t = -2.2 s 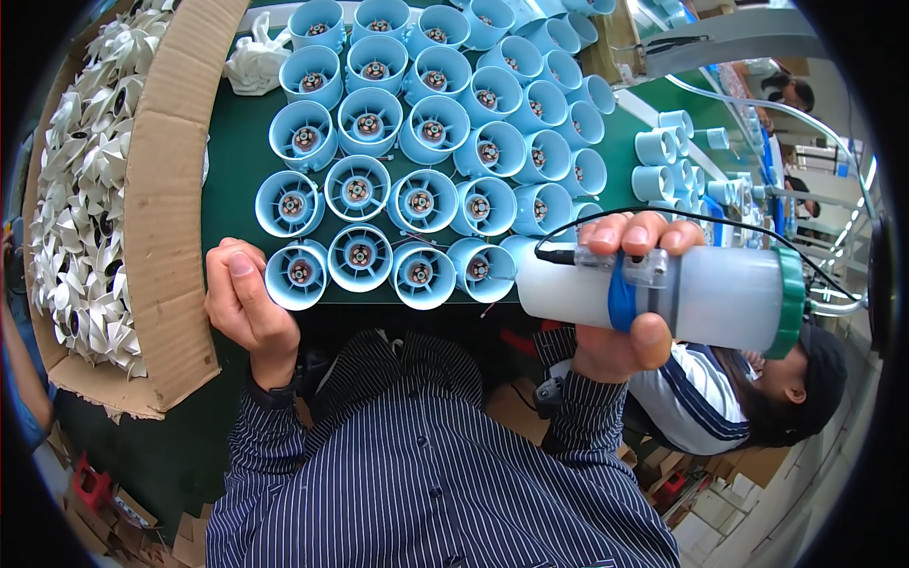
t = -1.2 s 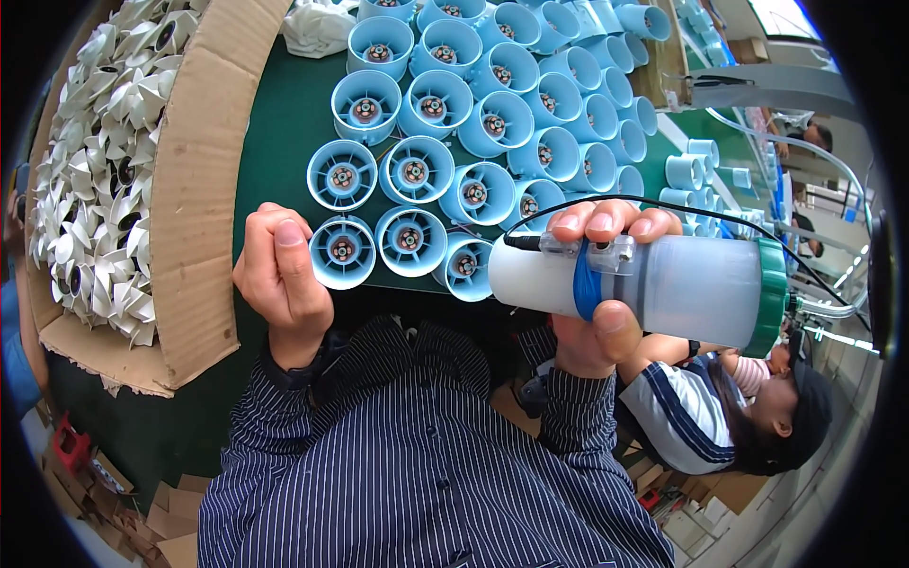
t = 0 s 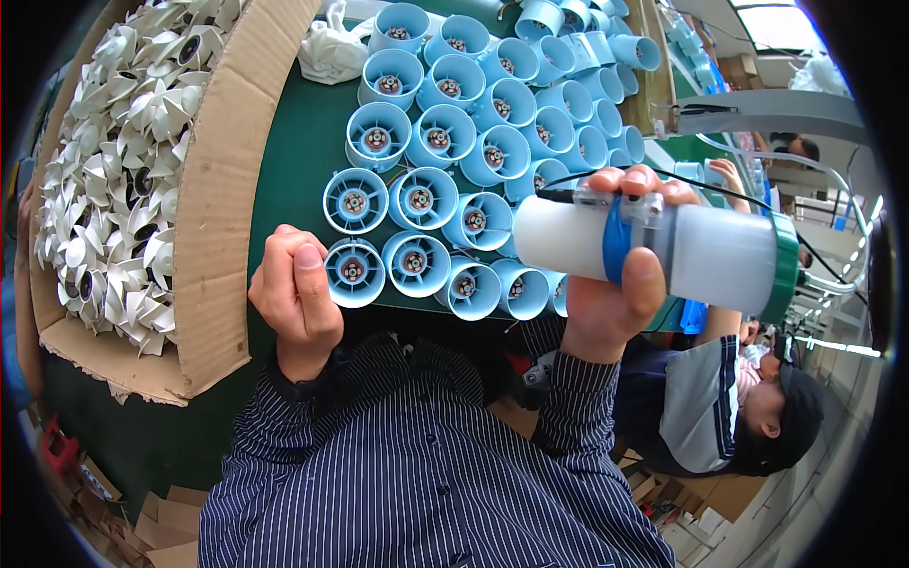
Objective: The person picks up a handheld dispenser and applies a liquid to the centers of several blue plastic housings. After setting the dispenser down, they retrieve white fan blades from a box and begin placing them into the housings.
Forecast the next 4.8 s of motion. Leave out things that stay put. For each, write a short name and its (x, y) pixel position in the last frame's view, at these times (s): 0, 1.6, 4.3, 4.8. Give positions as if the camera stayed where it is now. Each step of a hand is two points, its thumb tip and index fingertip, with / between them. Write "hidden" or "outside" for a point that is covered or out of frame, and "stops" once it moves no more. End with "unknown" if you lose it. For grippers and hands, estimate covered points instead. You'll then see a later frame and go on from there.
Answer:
white liquid dispenser with green cap: (655, 248) (635, 222) (651, 201) (657, 206)
right hand: (638, 279)/(667, 189) (606, 234)/(637, 161) (607, 222)/(637, 138) unknown

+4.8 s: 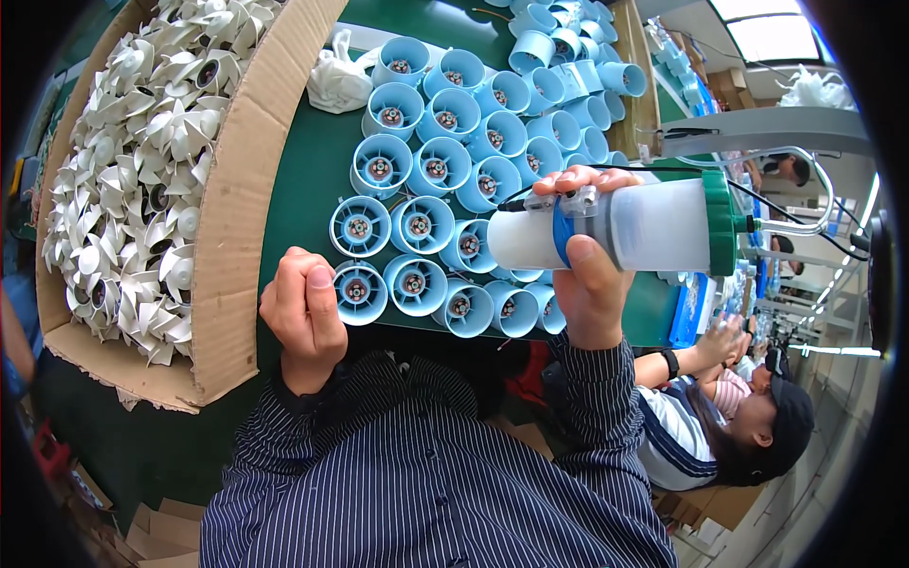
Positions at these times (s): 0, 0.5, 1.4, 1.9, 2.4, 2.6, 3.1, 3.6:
white liquid dispenser with green cap: (635, 231) (641, 235) (629, 99) (623, 99) (624, 102) (625, 102) (660, 71) hidden

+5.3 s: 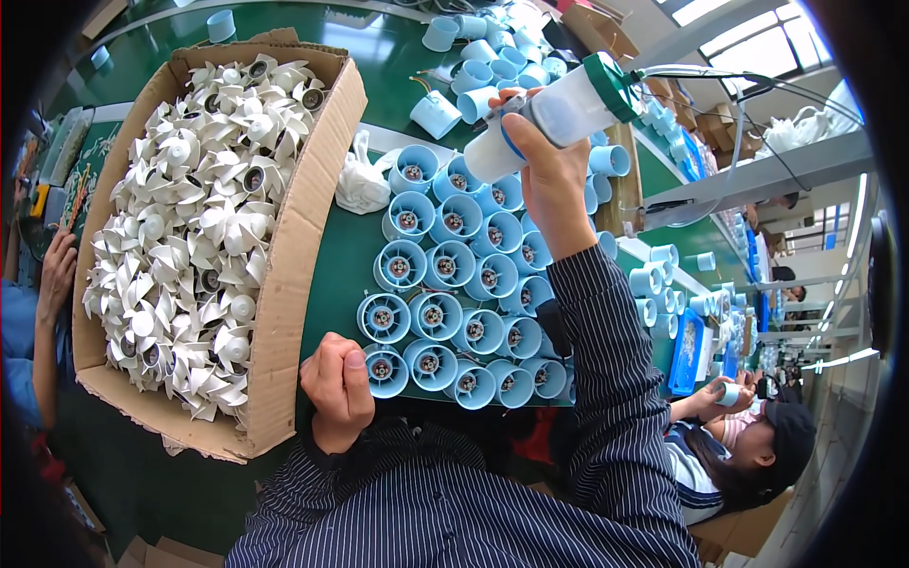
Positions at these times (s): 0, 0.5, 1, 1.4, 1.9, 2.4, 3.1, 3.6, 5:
white liquid dispenser with green cap: (551, 119) (551, 121) (575, 127) (562, 159) (552, 165) (557, 167) (551, 213) (557, 216) (545, 285)
right hand: (508, 121)/(525, 93) (508, 122)/(526, 95) (534, 124)/(550, 93) (521, 166)/(539, 123) (510, 173)/(529, 131) (518, 175)/(536, 132) (506, 239)/(518, 179) (512, 241)/(526, 180) (499, 320)/(522, 242)

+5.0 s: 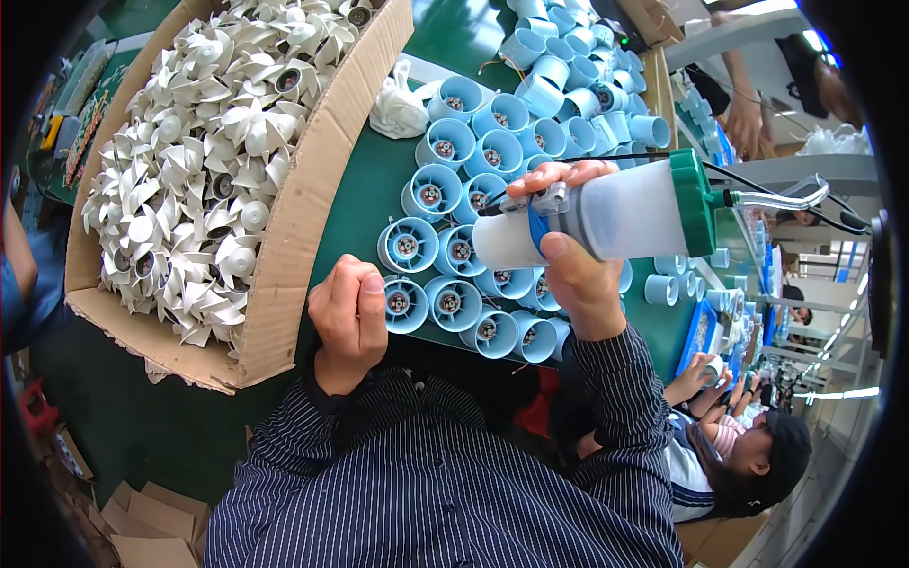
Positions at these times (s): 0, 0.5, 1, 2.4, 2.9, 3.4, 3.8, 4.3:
white liquid dispenser with green cap: (594, 220) (601, 287) hidden (532, 299) (527, 299) (528, 299) (530, 299) (625, 270)
right hand: (543, 249)/(572, 174) (558, 332)/(590, 239) unknown

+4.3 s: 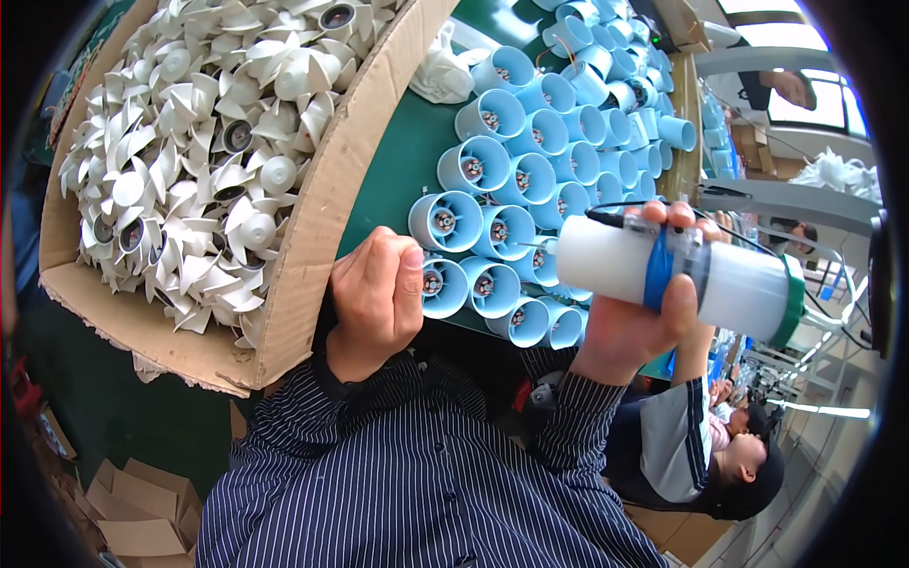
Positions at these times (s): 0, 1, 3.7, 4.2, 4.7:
white liquid dispenser with green cap: (679, 277) hidden (651, 254) (662, 257) (652, 251)

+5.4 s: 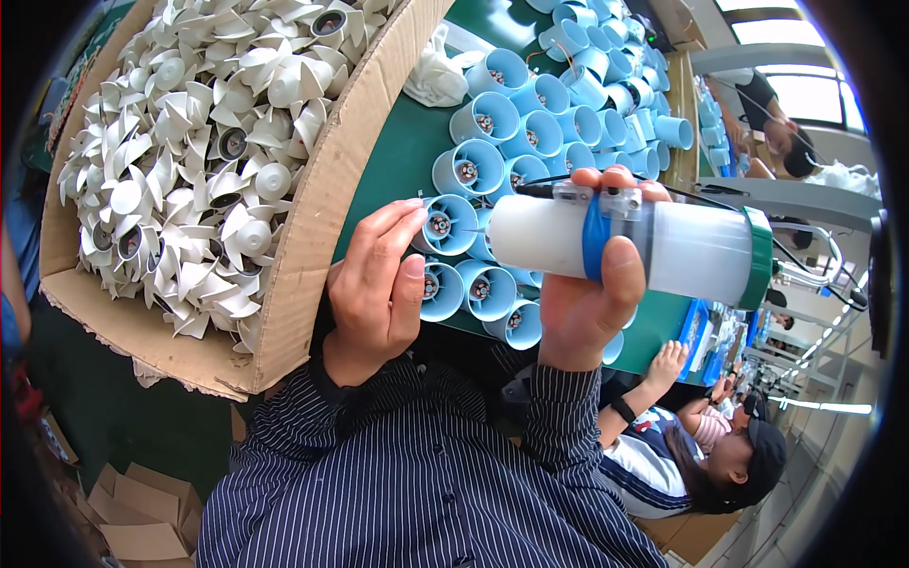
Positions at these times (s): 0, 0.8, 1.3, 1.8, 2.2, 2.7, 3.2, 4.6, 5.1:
white liquid dispenser with green cap: (631, 243) (618, 238) (610, 235) (612, 233) (661, 213) (629, 161) (630, 163) (627, 82) (629, 85)

